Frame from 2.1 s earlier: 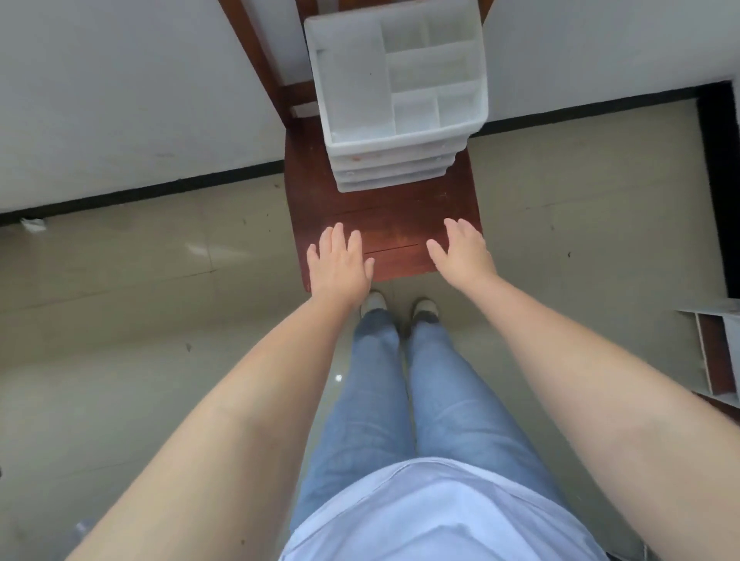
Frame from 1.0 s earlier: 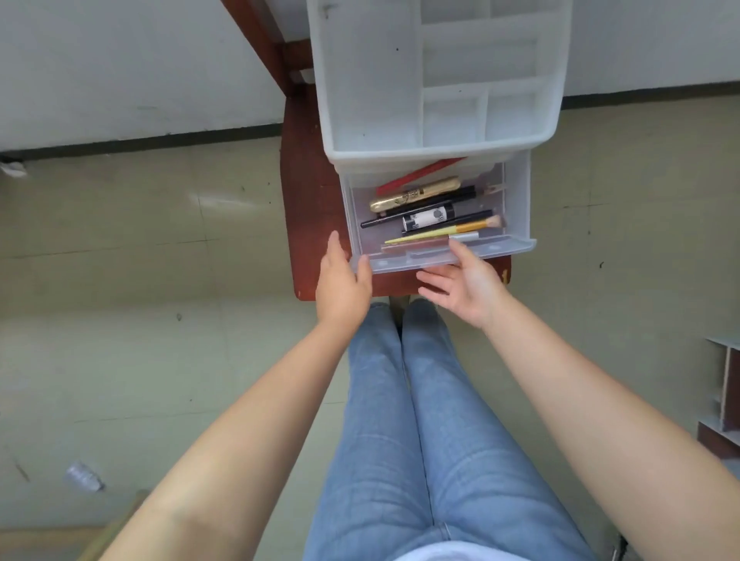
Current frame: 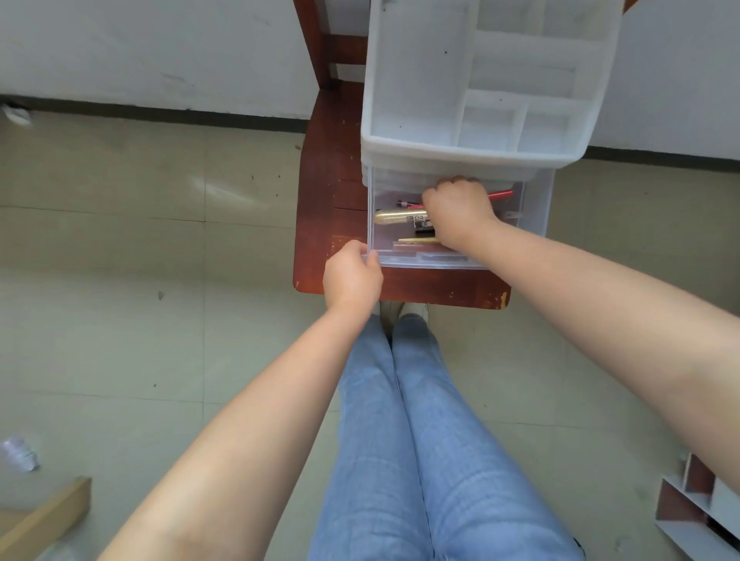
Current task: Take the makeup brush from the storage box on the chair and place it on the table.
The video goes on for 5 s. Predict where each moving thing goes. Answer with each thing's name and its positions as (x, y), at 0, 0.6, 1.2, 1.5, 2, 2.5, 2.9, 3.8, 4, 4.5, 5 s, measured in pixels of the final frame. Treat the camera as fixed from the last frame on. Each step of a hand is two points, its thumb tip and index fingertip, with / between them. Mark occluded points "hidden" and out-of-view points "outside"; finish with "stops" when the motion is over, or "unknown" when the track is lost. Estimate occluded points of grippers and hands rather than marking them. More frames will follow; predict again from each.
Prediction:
clear plastic drawer: (456, 220) (454, 218) (454, 218) (441, 217) (438, 218) (461, 219) (450, 175) hidden hidden hidden hidden
bunch of gold tube, red pencil and small cosmetics: (442, 211) (484, 299) (494, 289) (504, 280) (480, 271) (476, 276) (463, 193) outside hidden hidden hidden
bunch of black pencils and makeup brush: (419, 237) (419, 237) (472, 236) (485, 236) (370, 220) (402, 194) (363, 194) hidden hidden hidden hidden
left hand: (368, 248)/(367, 252) (363, 240)/(350, 214) (445, 259)/(443, 250) (454, 260)/(458, 251) (362, 232)/(344, 232) (379, 208)/(371, 200) (342, 200)/(328, 197) outside outside outside unknown
right hand: (448, 210)/(436, 197) (498, 318)/(487, 308) (506, 312)/(493, 303) (513, 294)/(498, 285) (484, 304)/(476, 283) (484, 306)/(474, 283) (460, 198)/(450, 172) outside outside unknown

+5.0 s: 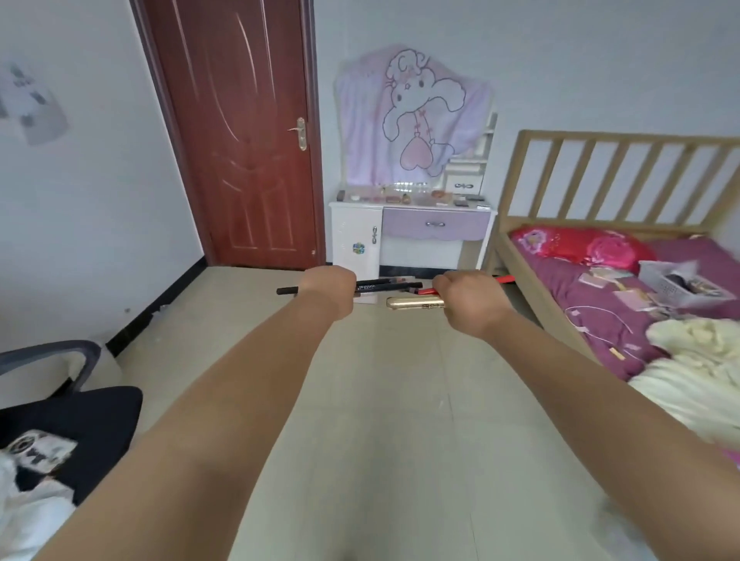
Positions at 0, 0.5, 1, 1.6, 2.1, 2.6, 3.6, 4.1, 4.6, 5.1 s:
bunch of gold tube, red pencil and small cosmetics: (447, 295) (402, 189) (379, 159) (376, 145) (399, 162) (399, 178) (409, 174) hidden hidden hidden
bunch of black pencils and makeup brush: (358, 288) (347, 183) (344, 152) (335, 135) (367, 157) (386, 175) (397, 178) hidden hidden hidden
left hand: (334, 290)/(339, 289) (335, 195)/(340, 197) (336, 161)/(338, 163) (330, 141)/(331, 144) (363, 166)/(364, 168) (384, 186)/(385, 188) (370, 171)/(368, 169) (328, 174)/(318, 170) (427, 234)/(421, 238) (492, 311)/(501, 324)
right hand: (455, 294)/(442, 286) (411, 196)/(405, 194) (384, 165)/(380, 163) (381, 150)/(380, 150) (405, 168)/(404, 169) (399, 191)/(401, 188) (378, 169)/(378, 167) (333, 171)/(325, 164) (385, 226)/(369, 224) (424, 298)/(412, 304)

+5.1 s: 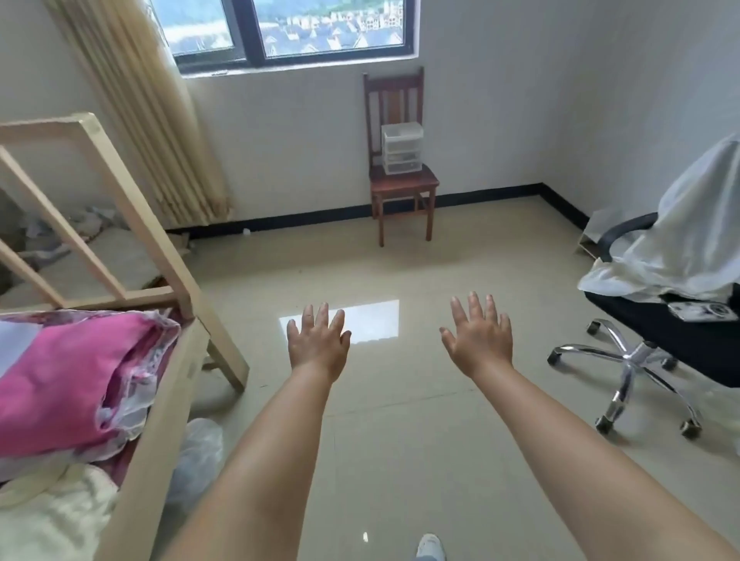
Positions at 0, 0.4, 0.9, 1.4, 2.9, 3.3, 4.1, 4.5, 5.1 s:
left hand: (344, 329)/(338, 308) (396, 225)/(389, 213) (389, 152)/(385, 146) (400, 119)/(396, 116) (385, 151)/(385, 145) (387, 151)/(385, 145) (388, 165)/(387, 169) stops
right hand: (442, 326)/(453, 296) (432, 218)/(440, 199) (432, 152)/(438, 141) (437, 122)/(441, 114) (402, 157)/(403, 161) (402, 158)/(400, 157) (406, 157)/(406, 159) (400, 166)/(396, 164) (402, 160)/(399, 161)

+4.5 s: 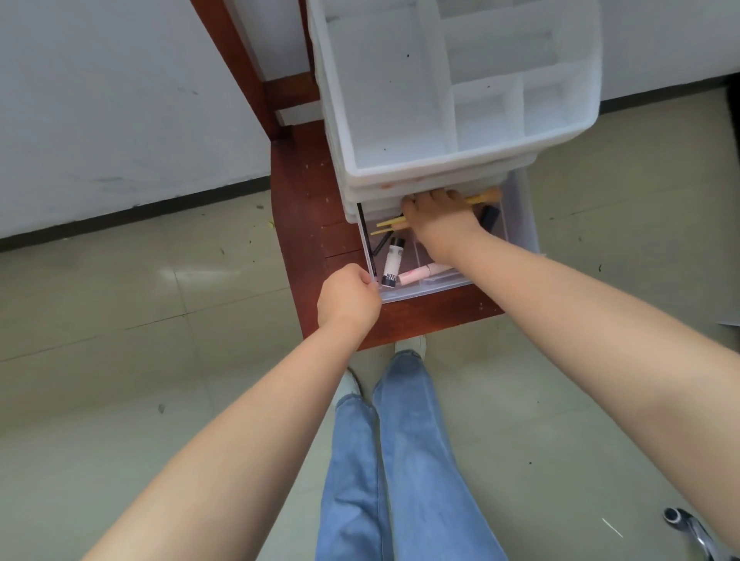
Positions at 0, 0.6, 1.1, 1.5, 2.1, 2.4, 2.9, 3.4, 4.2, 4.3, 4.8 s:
clear plastic drawer: (445, 241) (449, 242) (465, 232) (465, 232) (465, 232) (465, 232) (465, 232) (465, 232) (440, 188) (445, 191) (445, 191)
bunch of yellow makeup brushes and lip gloss: (439, 216) (461, 217) (508, 296) (508, 292) (506, 294) (505, 294) (505, 293) (524, 297) (472, 224) (477, 232) outside
bunch of blue tube, pink tube and thin brush: (419, 264) (419, 264) (451, 247) (462, 241) (445, 242) (442, 246) (455, 248) (495, 238) (327, 265) (323, 265) hidden
left hand: (364, 277)/(371, 283) (349, 270)/(355, 263) (407, 246)/(385, 226) (428, 249)/(419, 235) (408, 260)/(400, 231) (411, 265)/(395, 243) (419, 264)/(412, 246) (480, 268)/(467, 247) (319, 295)/(306, 281) (315, 294)/(303, 279) outside
right hand: (427, 229)/(409, 195) (442, 228)/(428, 221) (484, 307)/(474, 298) (484, 296)/(472, 283) (479, 296)/(467, 292) (475, 296)/(466, 291) (476, 297)/(468, 289) (503, 321)/(480, 283) (446, 236)/(415, 193) (451, 246)/(435, 234) outside

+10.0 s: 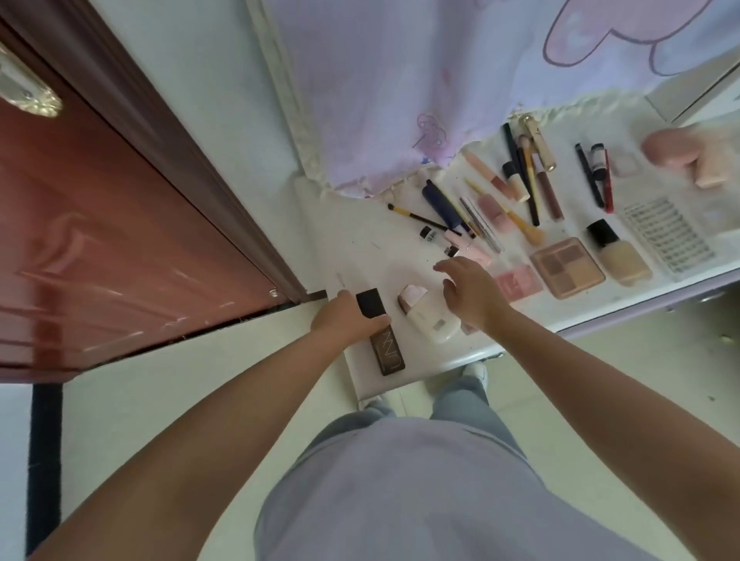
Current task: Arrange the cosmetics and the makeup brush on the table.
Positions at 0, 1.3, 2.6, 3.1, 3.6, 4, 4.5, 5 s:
square brown foundation bottle with black cap: (380, 332) (406, 285) (383, 305) (376, 299) (380, 313) stops
rounded white cosmetic bottle: (429, 313) (429, 313) (429, 313) (429, 313) (431, 314) (450, 303) (444, 188) (395, 101)
left hand: (388, 318)/(351, 306) (396, 300)/(379, 282) (388, 312)/(385, 305) (385, 317)/(377, 296) (391, 329)/(379, 304) (391, 342)/(372, 292) (430, 220)/(413, 171) (398, 122)/(364, 104)
right hand: (449, 280)/(436, 265) (428, 263)/(419, 259) (402, 269)/(396, 252) (437, 282)/(446, 275) (407, 300)/(437, 275) (443, 283)/(450, 274) (470, 147)/(457, 168) (437, 38)/(454, 76)

